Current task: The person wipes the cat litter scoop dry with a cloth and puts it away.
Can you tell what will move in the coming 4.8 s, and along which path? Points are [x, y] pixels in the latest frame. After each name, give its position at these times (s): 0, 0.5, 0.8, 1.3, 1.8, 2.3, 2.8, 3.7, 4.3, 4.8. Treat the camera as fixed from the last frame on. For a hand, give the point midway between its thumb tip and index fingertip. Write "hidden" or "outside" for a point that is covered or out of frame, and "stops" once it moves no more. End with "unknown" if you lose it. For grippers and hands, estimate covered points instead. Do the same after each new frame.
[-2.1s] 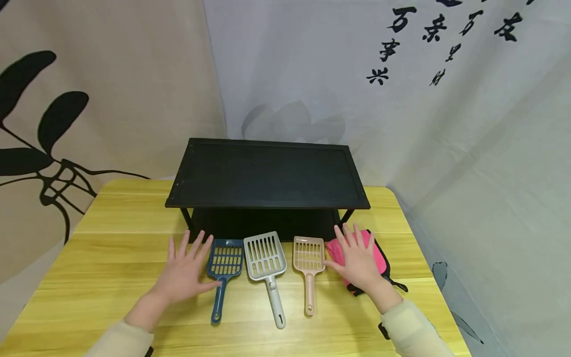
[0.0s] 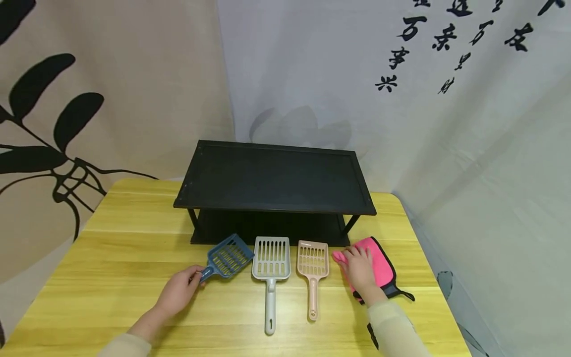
blue litter scoop: [225, 261] [226, 258] [231, 258] [244, 255] [259, 259] [273, 263] [272, 265] [276, 263] [275, 259] [276, 256]
pink cloth with black trim: [372, 265] [376, 270] [368, 272] [358, 268] [342, 265] [321, 262] [305, 276] [307, 274] [320, 272] [323, 263]
left hand: [198, 273] [198, 268] [203, 266] [214, 262] [230, 260] [247, 262] [257, 264] [259, 259] [248, 256] [248, 253]
right hand: [335, 258] [345, 257] [354, 253] [349, 243] [334, 238] [313, 234] [280, 252] [282, 260] [309, 249] [312, 237]

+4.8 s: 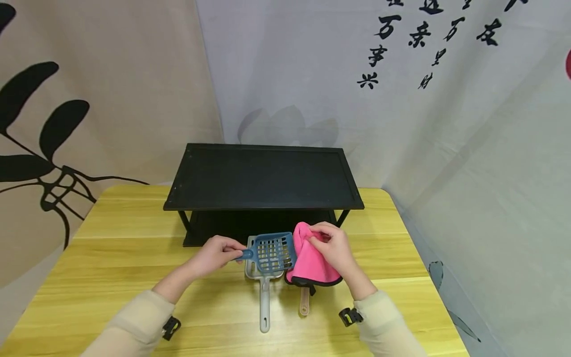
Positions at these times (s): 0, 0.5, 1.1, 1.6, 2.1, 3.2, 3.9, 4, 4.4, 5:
blue litter scoop: [267, 254] [266, 258] [266, 258] [269, 258] [266, 253] [267, 231] [264, 240] [263, 239] [260, 250] [269, 267]
pink cloth with black trim: [312, 258] [298, 256] [297, 262] [300, 264] [314, 260] [280, 268] [296, 257] [299, 256] [316, 248] [305, 257]
left hand: [239, 252] [244, 255] [251, 253] [250, 254] [236, 252] [240, 244] [237, 246] [236, 245] [231, 251] [246, 262]
right hand: [302, 233] [288, 232] [274, 244] [282, 244] [304, 240] [272, 250] [298, 237] [301, 236] [318, 229] [279, 249]

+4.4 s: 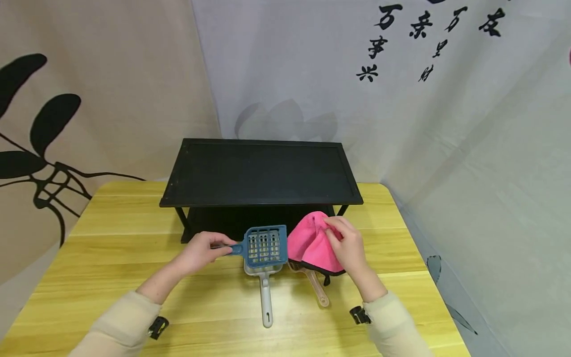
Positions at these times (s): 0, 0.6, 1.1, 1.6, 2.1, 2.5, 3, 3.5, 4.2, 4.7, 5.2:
blue litter scoop: [258, 247] [268, 264] [265, 260] [282, 268] [279, 271] [273, 269] [253, 242] [243, 215] [221, 183] stops
pink cloth with black trim: [315, 244] [304, 254] [312, 260] [285, 246] [293, 253] [300, 262] [311, 260] [322, 262] [329, 261] stops
left hand: [229, 248] [245, 259] [235, 255] [246, 260] [245, 262] [239, 260] [219, 242] [208, 220] [191, 200] [190, 193] [193, 201]
right hand: [316, 225] [278, 246] [294, 242] [291, 231] [288, 238] [297, 241] [315, 233] [329, 232] [338, 232] stops

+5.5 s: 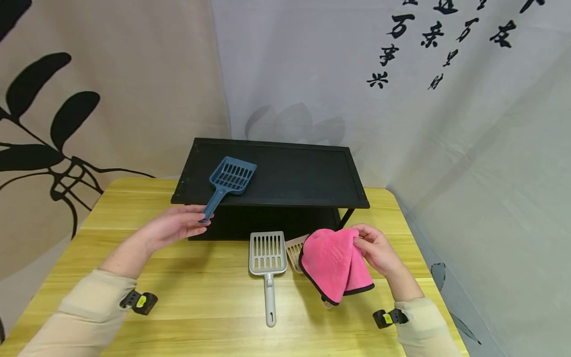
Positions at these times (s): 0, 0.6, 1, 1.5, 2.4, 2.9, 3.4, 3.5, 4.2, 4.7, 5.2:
blue litter scoop: [229, 180] [226, 175] [226, 173] [225, 167] stops
left hand: [203, 211] [214, 213] [216, 212] [222, 209] [240, 244] [252, 273] [261, 284] [261, 284] [259, 287] [254, 282] [238, 276]

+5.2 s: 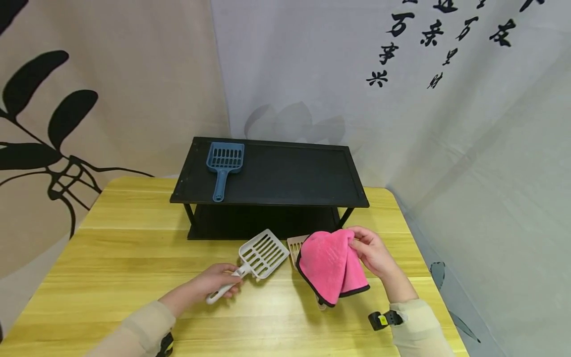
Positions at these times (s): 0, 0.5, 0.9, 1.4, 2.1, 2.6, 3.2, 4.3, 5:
pink cloth with black trim: [331, 265] [330, 262] [331, 259] [316, 257] [293, 273] [297, 268] [312, 259] [320, 254] [303, 259]
white litter scoop: [257, 260] [254, 252] [260, 254] [267, 255] [265, 257] [267, 253] [276, 251] [268, 252] [275, 258]
left hand: [237, 276] [229, 263] [228, 261] [238, 262] [250, 263] [252, 257] [249, 253] [236, 255] [251, 259]
right hand: [341, 237] [339, 236] [340, 233] [313, 230] [273, 251] [268, 258] [287, 253] [310, 231] [278, 240]

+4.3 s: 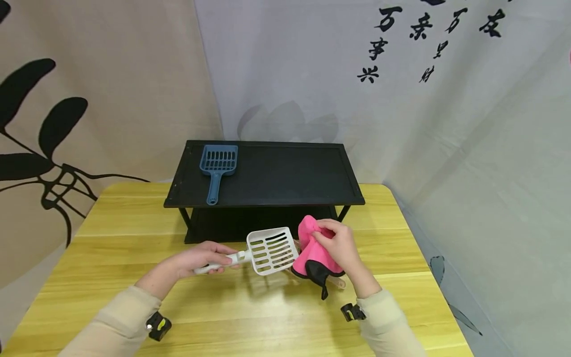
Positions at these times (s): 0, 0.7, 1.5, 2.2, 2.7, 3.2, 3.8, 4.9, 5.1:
pink cloth with black trim: [317, 253] [300, 258] [317, 254] [315, 250] [289, 259] [310, 252] [311, 248] [291, 254] [293, 255]
white litter scoop: [263, 253] [270, 259] [269, 259] [261, 245] [267, 246] [267, 243] [271, 270] [279, 278] [277, 278]
left hand: [232, 257] [247, 261] [234, 262] [228, 255] [244, 257] [236, 255] [240, 269] stops
right hand: [305, 230] [274, 241] [309, 229] [314, 228] [279, 240] [306, 230] [298, 229] [283, 243] [286, 245]

